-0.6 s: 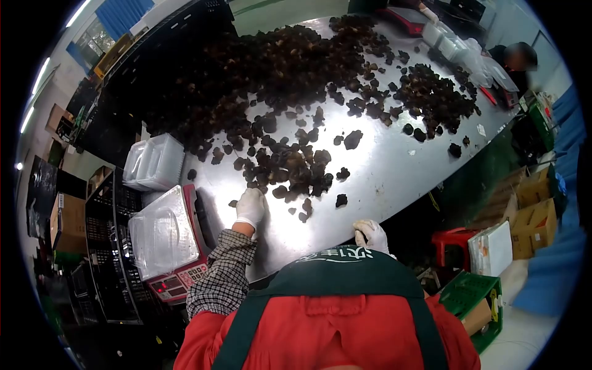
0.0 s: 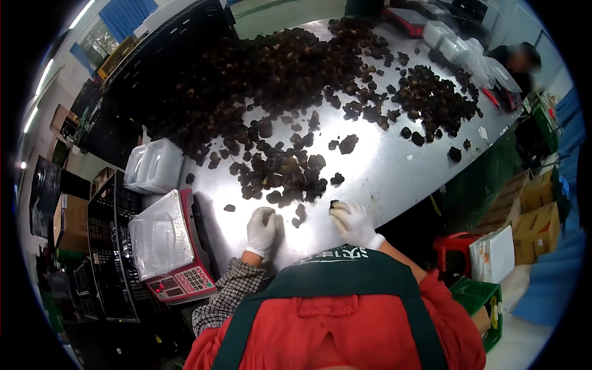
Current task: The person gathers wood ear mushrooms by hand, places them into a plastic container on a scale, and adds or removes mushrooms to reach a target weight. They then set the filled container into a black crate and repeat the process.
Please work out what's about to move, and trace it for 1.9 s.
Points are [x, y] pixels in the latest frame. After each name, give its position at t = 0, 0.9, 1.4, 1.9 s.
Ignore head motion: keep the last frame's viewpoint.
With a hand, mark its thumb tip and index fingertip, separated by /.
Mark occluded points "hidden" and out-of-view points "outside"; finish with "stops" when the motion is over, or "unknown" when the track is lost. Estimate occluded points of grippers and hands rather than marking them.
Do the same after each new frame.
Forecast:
dark wood ear mushroom: [334, 204] [310, 184] hidden hidden
left hand: [273, 216]/[271, 212] [288, 220]/[288, 217] [272, 212]/[275, 210] [309, 219]/[309, 216]
right hand: [338, 218]/[335, 215] [310, 198]/[313, 194] [307, 197]/[308, 190] [435, 188]/[436, 187]

